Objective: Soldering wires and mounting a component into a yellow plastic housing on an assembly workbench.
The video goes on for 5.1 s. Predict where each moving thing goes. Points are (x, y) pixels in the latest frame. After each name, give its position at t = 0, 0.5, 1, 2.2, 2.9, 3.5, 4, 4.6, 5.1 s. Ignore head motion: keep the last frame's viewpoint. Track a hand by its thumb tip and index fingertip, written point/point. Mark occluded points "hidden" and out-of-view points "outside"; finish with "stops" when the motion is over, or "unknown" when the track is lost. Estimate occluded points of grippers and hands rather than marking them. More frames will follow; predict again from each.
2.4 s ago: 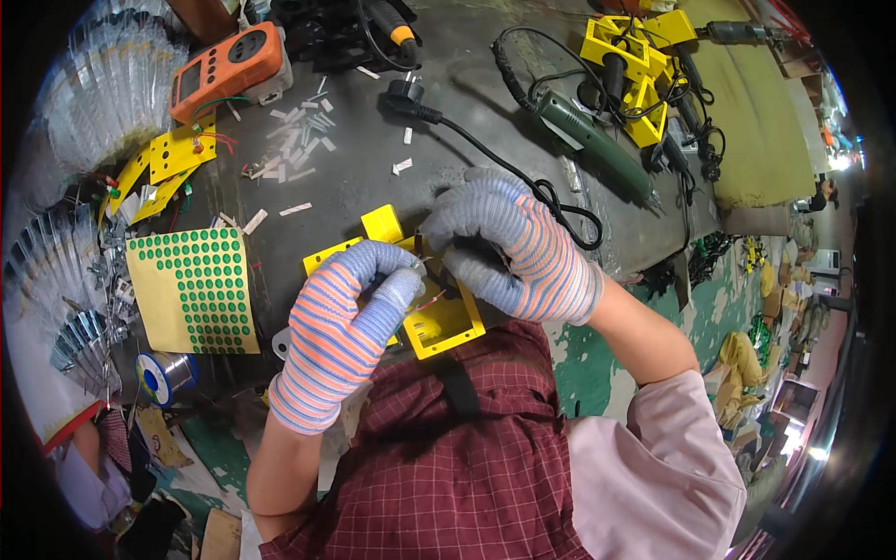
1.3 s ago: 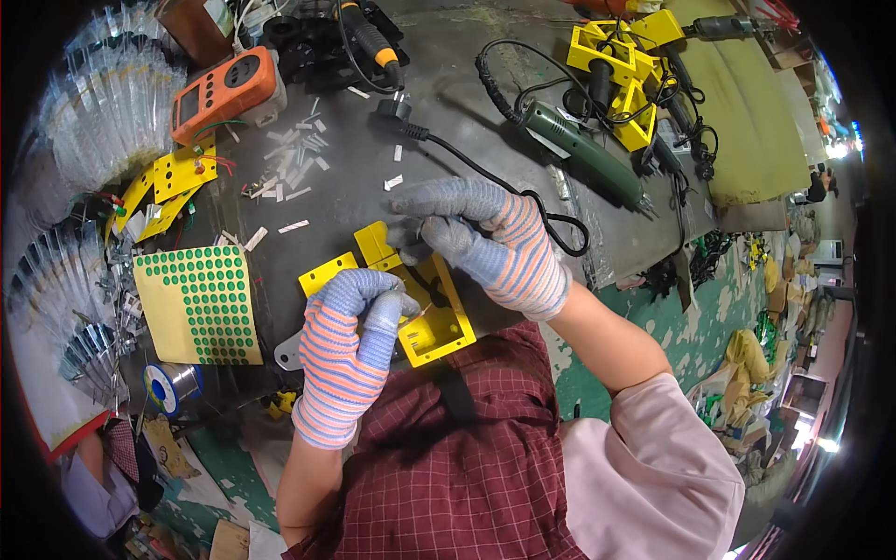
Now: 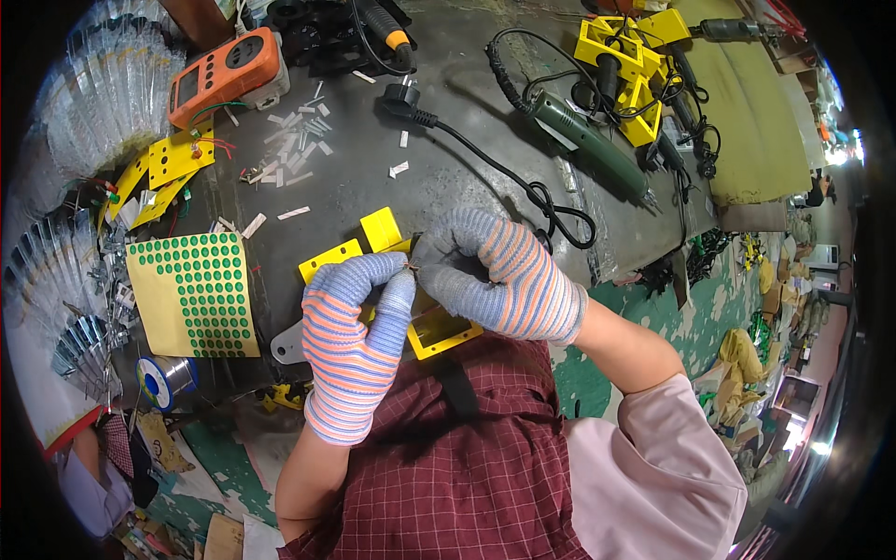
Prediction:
yellow cover plate with wires: (332, 260) (333, 261) (328, 260) (360, 299) (364, 301) (366, 300) (368, 303) (345, 265) (337, 267)
left hand: (405, 287)/(397, 270) (408, 290)/(401, 265) (406, 286)/(396, 279) (404, 286)/(386, 277) (407, 284)/(392, 276) (400, 286)/(386, 271) (405, 288)/(391, 280) (404, 293)/(391, 288) (386, 300)/(371, 294)
right hand: (429, 282)/(428, 266) (433, 277)/(435, 264) (442, 285)/(412, 260) (441, 277)/(409, 250) (441, 278)/(418, 250) (432, 286)/(423, 257) (431, 279)/(424, 247) (430, 220)/(425, 207) (388, 169)/(377, 161)

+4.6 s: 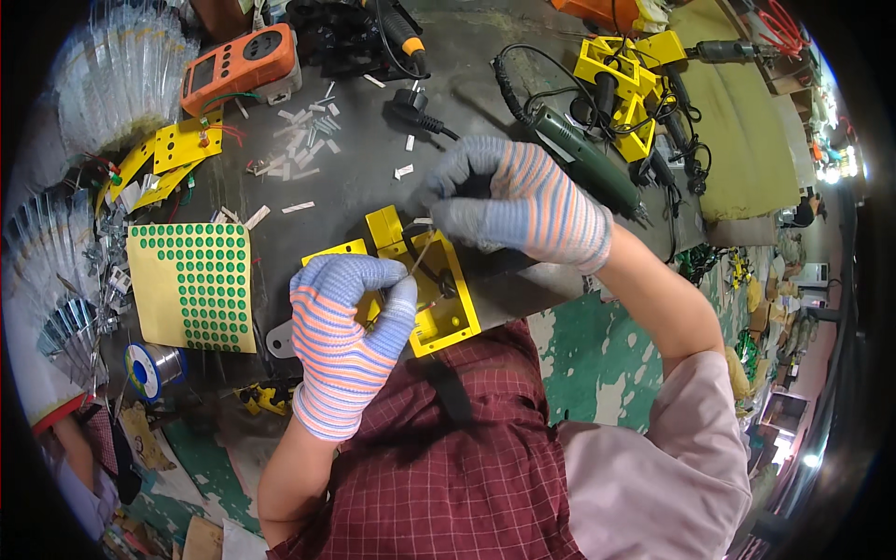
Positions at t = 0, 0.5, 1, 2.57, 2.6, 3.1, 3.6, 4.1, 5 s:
yellow plastic housing: (437, 305) (437, 305) (437, 305) (432, 307) (431, 311) (421, 342) (427, 294) stops
yellow cover plate with wires: (350, 258) (342, 260) (344, 258) (360, 287) (361, 288) (332, 236) (333, 227) (332, 226) (357, 290)
left hand: (407, 289)/(395, 282) (388, 295)/(374, 288) (385, 289)/(373, 285) (364, 287)/(356, 278) (354, 284)/(348, 276) (322, 276)/(321, 260) (342, 258)/(335, 251) (353, 256)/(346, 248) (355, 246)/(356, 246)
right hand: (440, 215)/(434, 204) (400, 166)/(388, 159) (422, 250)/(430, 231) (397, 246)/(398, 235) (392, 256)/(394, 243) (353, 284)/(357, 271) (366, 284)/(367, 268) (369, 285)/(373, 269) (536, 110)/(516, 112)

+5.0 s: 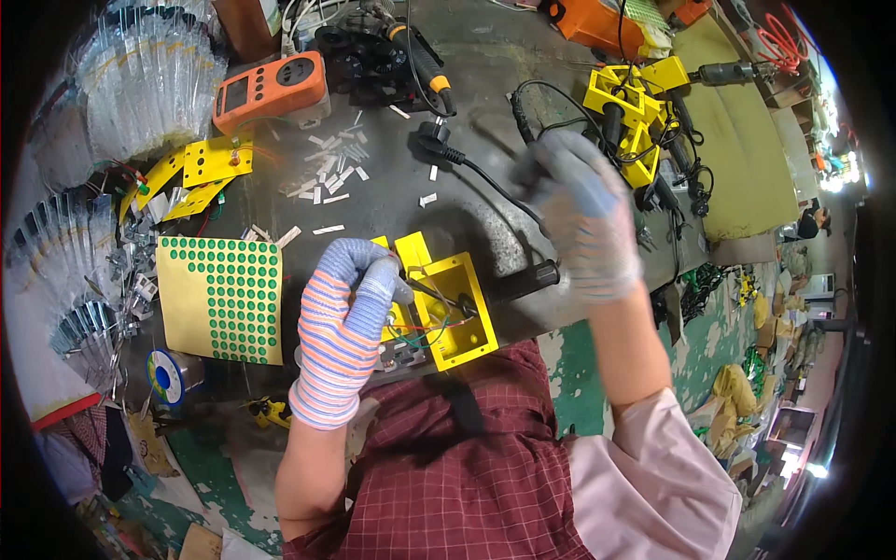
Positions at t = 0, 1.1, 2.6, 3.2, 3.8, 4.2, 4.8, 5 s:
yellow cover plate with wires: (391, 308) (375, 291) (374, 255) (388, 279) (365, 291) (367, 293) (372, 288) (372, 287)
small white insulating sleeve: (433, 172) (433, 172) (433, 172) (427, 199) (419, 241) (418, 241) (407, 267) (401, 267)
left hand: (390, 267)/(390, 268) (406, 271)/(388, 265) (400, 270)/(399, 268) (383, 268)/(370, 257) (399, 270)/(387, 261) (403, 269)/(389, 260) (416, 293)/(384, 272) (416, 290)/(379, 279)
right hand: (556, 149)/(537, 150) (451, 257)/(436, 230) (430, 234)/(431, 231) (450, 185)/(447, 175) (433, 249)/(429, 229) (434, 250)/(426, 231) (421, 266)/(410, 253) (425, 284)/(410, 273)

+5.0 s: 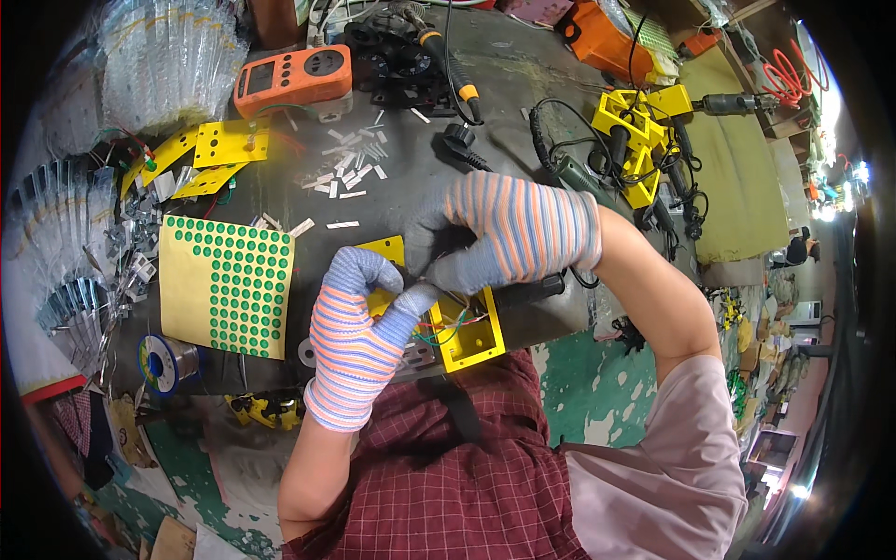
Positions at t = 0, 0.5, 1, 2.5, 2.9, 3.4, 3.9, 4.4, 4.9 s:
black and orange soldering iron: (458, 77) (458, 77) (458, 77) (458, 77) (458, 77) (458, 77) (447, 77) (684, 350) (658, 349)
strand of solder wire: hidden hidden hidden (335, 491) (288, 467) (424, 421) (403, 363) (456, 365) (465, 342)
small white insulating sleeve: (418, 267) (403, 268) (388, 268) stops
left hand: (426, 292)/(392, 279) (409, 284)/(395, 275) (367, 324)/(317, 273) (226, 474)/(231, 467) (208, 460)/(216, 456) (416, 436)/(399, 425) (394, 388)/(381, 381) (447, 378)/(437, 383) (458, 372)/(448, 373)
right hand: (442, 285)/(425, 273) (426, 262)/(428, 242) (520, 264)/(507, 233) (449, 482)/(432, 475) (572, 409)/(565, 396) (475, 405)/(481, 398) (456, 75)/(425, 43) (666, 351)/(694, 317) (612, 365)/(649, 322)

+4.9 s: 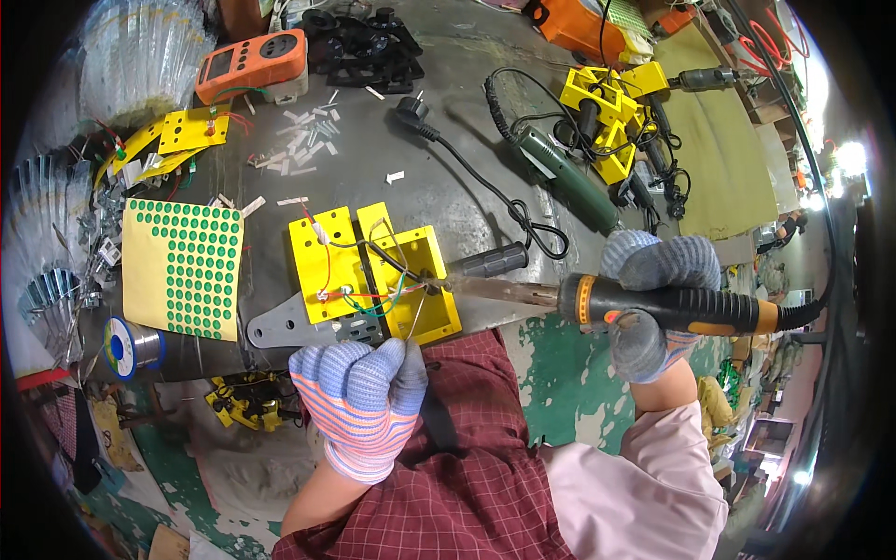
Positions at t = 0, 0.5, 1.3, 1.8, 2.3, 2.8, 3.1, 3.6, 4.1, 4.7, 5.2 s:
black and orange soldering iron: (633, 304) (634, 301) (647, 300) (545, 136) (515, 114) (494, 104) (481, 100) (476, 96) (492, 102) (492, 99) (690, 210)
strand of solder wire: (417, 316) (419, 312) (423, 312) (301, 263) (306, 229) (306, 224) (303, 225) (303, 224) (305, 227) (305, 225) (353, 339)
left hand: (412, 351)/(397, 350) (415, 345)/(403, 343) (408, 343)/(400, 345) (302, 295)/(280, 296) (298, 260)/(283, 261) (296, 257)/(282, 258) (300, 251)/(283, 252) (299, 254)/(283, 252) (299, 255)/(283, 257) (302, 254)/(286, 254) (353, 363)/(327, 362)
right hand: (581, 334)/(622, 281) (613, 315)/(644, 269) (606, 327)/(647, 267) (567, 154)/(598, 91) (524, 130)/(553, 76) (504, 120)/(538, 68) (498, 119)/(538, 63) (496, 113)/(537, 54) (516, 131)/(553, 68) (496, 129)/(538, 60) (701, 196)/(700, 136)

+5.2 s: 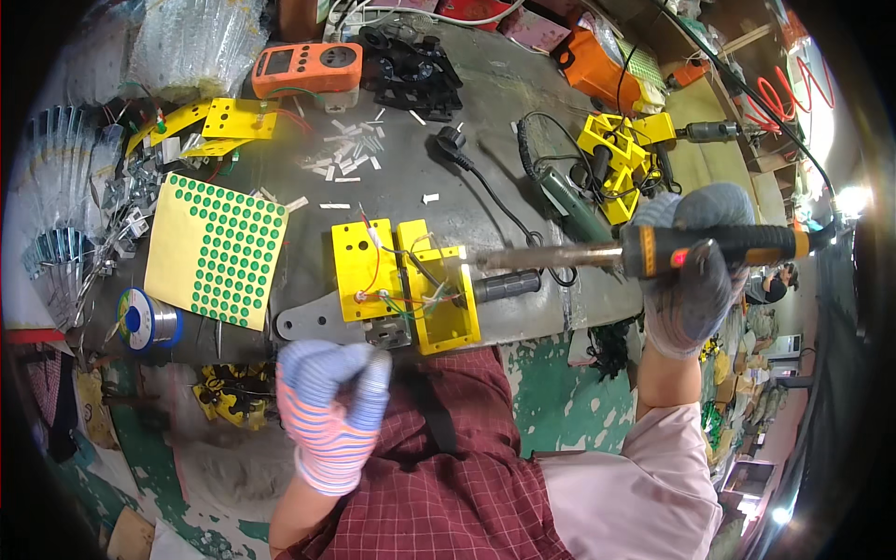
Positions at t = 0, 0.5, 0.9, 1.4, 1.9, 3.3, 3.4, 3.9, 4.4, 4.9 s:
black and orange soldering iron: (678, 249) (640, 274) (633, 278) (637, 278) (638, 278) (639, 281) (637, 284) (631, 285) (669, 262) (570, 96)
strand of solder wire: (388, 340) (437, 306) (439, 298) (441, 290) (441, 289) (446, 292) (443, 292) (441, 294) (355, 355) hidden
left hand: (383, 362)/(363, 358) (432, 333)/(422, 328) (433, 323)/(428, 319) (431, 316)/(429, 313) (431, 313)/(430, 310) (442, 312)/(436, 309) (441, 314)/(436, 310) (437, 315)/(430, 310) (356, 376)/(336, 373) (310, 411)/(299, 415)
right hand: (688, 241)/(693, 196) (615, 286)/(639, 242) (606, 292)/(629, 253) (611, 292)/(622, 259) (619, 291)/(627, 260) (619, 298)/(625, 270) (605, 301)/(623, 262) (598, 300)/(612, 272) (665, 268)/(674, 229) (531, 89)/(545, 68)

